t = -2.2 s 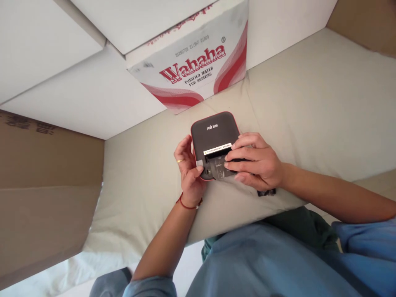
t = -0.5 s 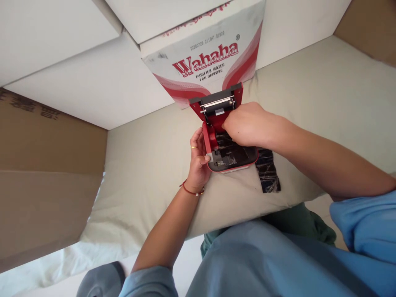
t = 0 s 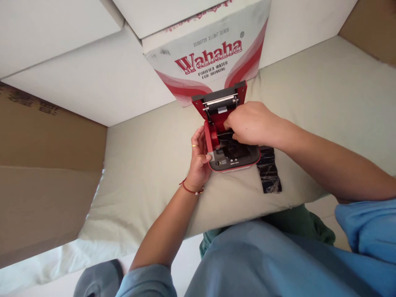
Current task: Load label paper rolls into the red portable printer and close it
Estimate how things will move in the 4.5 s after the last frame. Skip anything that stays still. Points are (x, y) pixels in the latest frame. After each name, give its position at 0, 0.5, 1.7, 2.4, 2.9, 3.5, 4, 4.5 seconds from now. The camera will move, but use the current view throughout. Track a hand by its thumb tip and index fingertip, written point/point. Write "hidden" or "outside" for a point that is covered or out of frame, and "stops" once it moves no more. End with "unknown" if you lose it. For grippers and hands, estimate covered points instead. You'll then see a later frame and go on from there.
black label paper roll: (227, 139) (237, 136) (291, 149) stops
black label paper roll: (268, 163) (268, 163) (262, 138) (227, 134) (226, 137) (232, 155) (233, 156) (230, 159)
left hand: (212, 156)/(204, 127) (212, 156)/(204, 128) (206, 154)/(200, 132) (227, 169)/(217, 148) (229, 168)/(237, 158) (227, 171)/(240, 164) (227, 171)/(240, 167) (221, 175)/(223, 157)
right hand: (228, 132)/(234, 134) (241, 131)/(234, 126) (269, 138)/(263, 125) (233, 129)/(231, 128) (238, 103)/(244, 115) (251, 98)/(232, 114) (249, 139)/(234, 140) (236, 158)/(227, 138)

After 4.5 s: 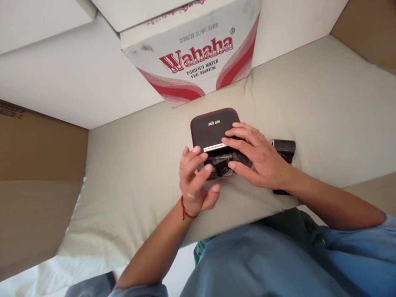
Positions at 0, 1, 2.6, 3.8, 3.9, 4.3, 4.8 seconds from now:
black label paper roll: (284, 151) (284, 151) (284, 151) (297, 168) (321, 179) (222, 135) (221, 135)
black label paper roll: (222, 164) (222, 164) hidden (253, 183) stops
left hand: (212, 184)/(213, 166) (200, 156)/(180, 125) (203, 164)/(195, 132) (204, 163)/(195, 132) (204, 163)/(195, 132) (202, 167)/(190, 140) (211, 184)/(190, 154)
right hand: (228, 165)/(218, 144) (238, 180)/(230, 177) unknown

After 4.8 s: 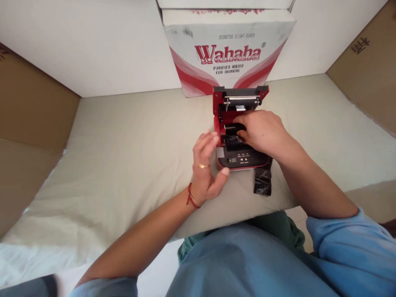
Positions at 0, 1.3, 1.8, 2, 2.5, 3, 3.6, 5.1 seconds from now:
black label paper roll: (235, 132) (245, 154) stops
left hand: (229, 173)/(218, 138) (229, 170)/(241, 162) (231, 170)/(242, 162) (233, 169)/(242, 162) (218, 166)/(210, 137) (220, 155)/(209, 116) (223, 155)/(214, 122) (219, 155)/(212, 125)
right hand: (242, 130)/(234, 126) (270, 134)/(252, 133) (262, 151)/(249, 138) (257, 149)/(248, 142) (257, 174)/(246, 160) (254, 175)/(247, 164) (260, 142)/(251, 147) (306, 166)/(293, 160)

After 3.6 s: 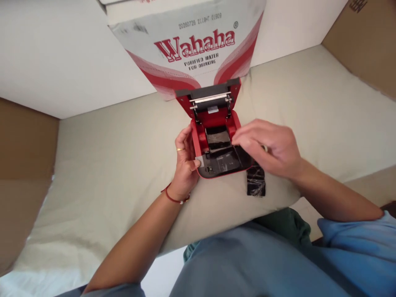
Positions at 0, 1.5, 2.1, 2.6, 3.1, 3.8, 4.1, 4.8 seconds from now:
black label paper roll: (256, 180) (256, 180) (275, 172) (217, 136) (212, 144) (215, 141) (215, 139) (225, 160)
left hand: (203, 164)/(191, 128) (200, 164)/(191, 131) (201, 163)/(191, 131) (201, 164)/(191, 131) (202, 165)/(192, 130) (215, 181)/(228, 174) (215, 180)/(228, 174) (215, 177)/(227, 174)
right hand: (237, 148)/(230, 153) (297, 165)/(283, 158) (276, 168)/(269, 154) (223, 136)/(213, 128) (218, 141)/(210, 140) (249, 154)/(231, 142) (249, 80)/(236, 62) (245, 146)/(234, 149)

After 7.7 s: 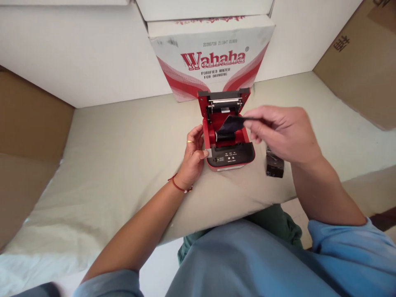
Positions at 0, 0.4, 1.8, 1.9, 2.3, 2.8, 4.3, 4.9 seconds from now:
black label paper roll: (275, 163) (275, 163) (269, 150) (268, 147) (225, 130) (227, 129) (226, 139) (225, 137)
black label paper roll: (227, 132) (266, 126) (249, 131) stops
left hand: (208, 153)/(202, 127) (206, 151)/(203, 128) (205, 146)/(202, 130) (205, 145)/(202, 131) (206, 146)/(202, 130) (206, 146)/(202, 130) (200, 149)/(196, 134) (224, 175)/(227, 168)
right hand: (244, 124)/(235, 125) (274, 110)/(281, 84) unknown

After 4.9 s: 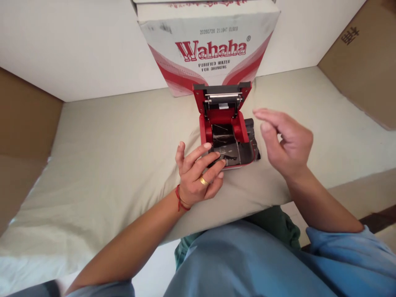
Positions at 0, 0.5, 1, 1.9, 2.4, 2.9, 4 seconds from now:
black label paper roll: (223, 135) (221, 134) (223, 135) (228, 156) (227, 158) stops
left hand: (221, 175)/(225, 168) (220, 170)/(228, 165) (217, 169)/(229, 163) stops
right hand: (261, 130)/(246, 123) (211, 138)/(222, 148) unknown

